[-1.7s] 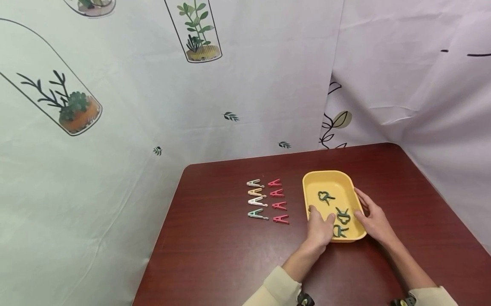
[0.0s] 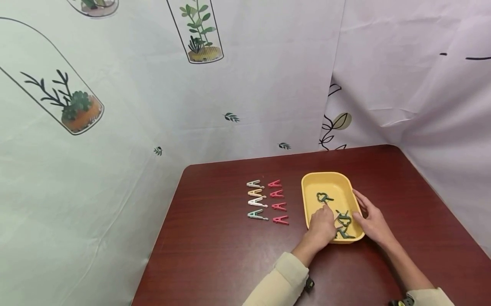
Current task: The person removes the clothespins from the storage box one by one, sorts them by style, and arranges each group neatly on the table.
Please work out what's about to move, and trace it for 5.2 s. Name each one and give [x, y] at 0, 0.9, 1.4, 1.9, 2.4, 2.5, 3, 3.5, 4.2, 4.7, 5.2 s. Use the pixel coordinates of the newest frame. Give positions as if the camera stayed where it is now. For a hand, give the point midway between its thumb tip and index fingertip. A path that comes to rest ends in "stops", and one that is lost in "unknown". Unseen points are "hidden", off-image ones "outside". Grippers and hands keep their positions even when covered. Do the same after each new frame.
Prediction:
pale pink clothespin: hidden [338, 206] [340, 203] [326, 199] [300, 195] [294, 194] [276, 197] [262, 204] [256, 223] [257, 227] [257, 227]
left hand: [332, 222] [337, 208] [336, 204] [319, 201] [293, 198] [288, 197] [266, 199] [250, 205] [245, 221] [246, 225] [246, 226]

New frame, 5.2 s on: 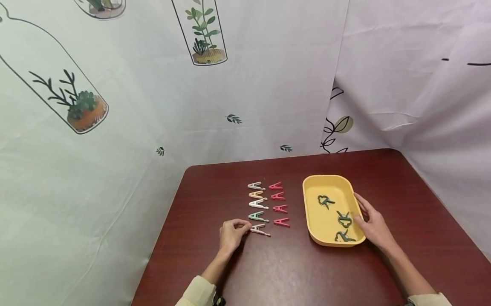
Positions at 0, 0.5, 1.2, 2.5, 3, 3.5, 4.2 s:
dark green round clip: [325, 201] [325, 201] [325, 201] [325, 201] [326, 200] [328, 199] [338, 205]
left hand: [247, 227] [243, 222] [241, 197] [319, 181] [322, 185] [323, 194] [333, 201]

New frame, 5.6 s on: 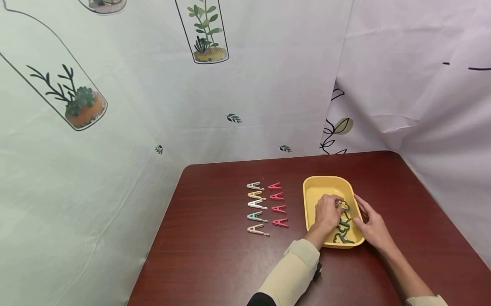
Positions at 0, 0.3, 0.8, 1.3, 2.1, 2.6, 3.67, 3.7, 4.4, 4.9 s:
dark green round clip: [343, 206] [344, 207] [348, 201] [347, 195] [347, 190] [349, 184] [323, 170] [322, 170] [281, 170] [255, 177]
left hand: [343, 205] [345, 205] [348, 198] [345, 194] [344, 189] [346, 180] [318, 171] [316, 171] [274, 168] [246, 175]

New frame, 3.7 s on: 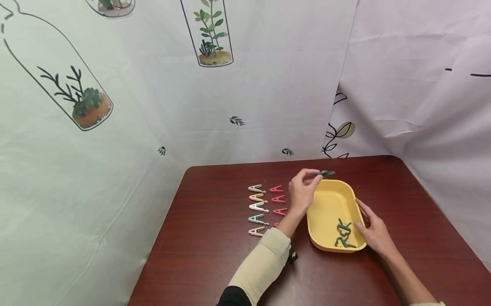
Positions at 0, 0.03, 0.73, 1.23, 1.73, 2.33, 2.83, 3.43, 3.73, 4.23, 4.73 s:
dark green round clip: [325, 173] [324, 173] [284, 172] [257, 179] [246, 188] [242, 194] stops
left hand: [320, 175] [318, 174] [276, 171] [248, 177] [236, 187] [231, 192] [231, 192] [225, 187] [226, 179] [259, 172] [310, 185]

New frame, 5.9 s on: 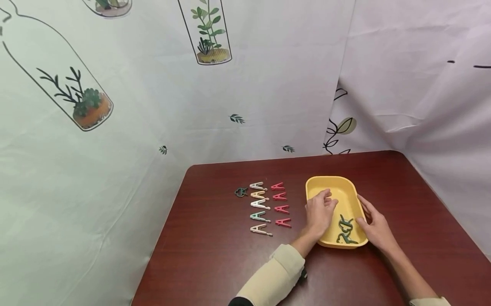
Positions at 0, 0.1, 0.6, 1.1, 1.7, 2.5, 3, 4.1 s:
left hand: [334, 196] [337, 199] [344, 213] [341, 217] [344, 219] [346, 221] [348, 227] [346, 222]

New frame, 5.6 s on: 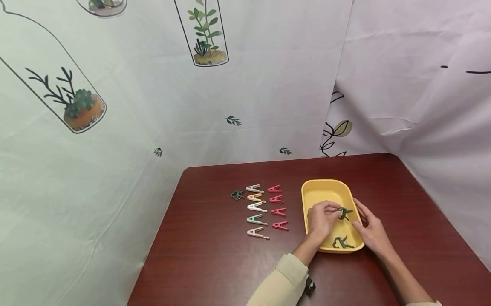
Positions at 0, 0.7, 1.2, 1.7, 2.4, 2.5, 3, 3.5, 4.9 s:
dark green round clip: [344, 213] [344, 205] [316, 188] [270, 182] [240, 197] [238, 199] [237, 206] stops
left hand: [342, 211] [340, 202] [309, 185] [262, 181] [230, 197] [228, 199] [227, 206] [227, 206] [254, 179]

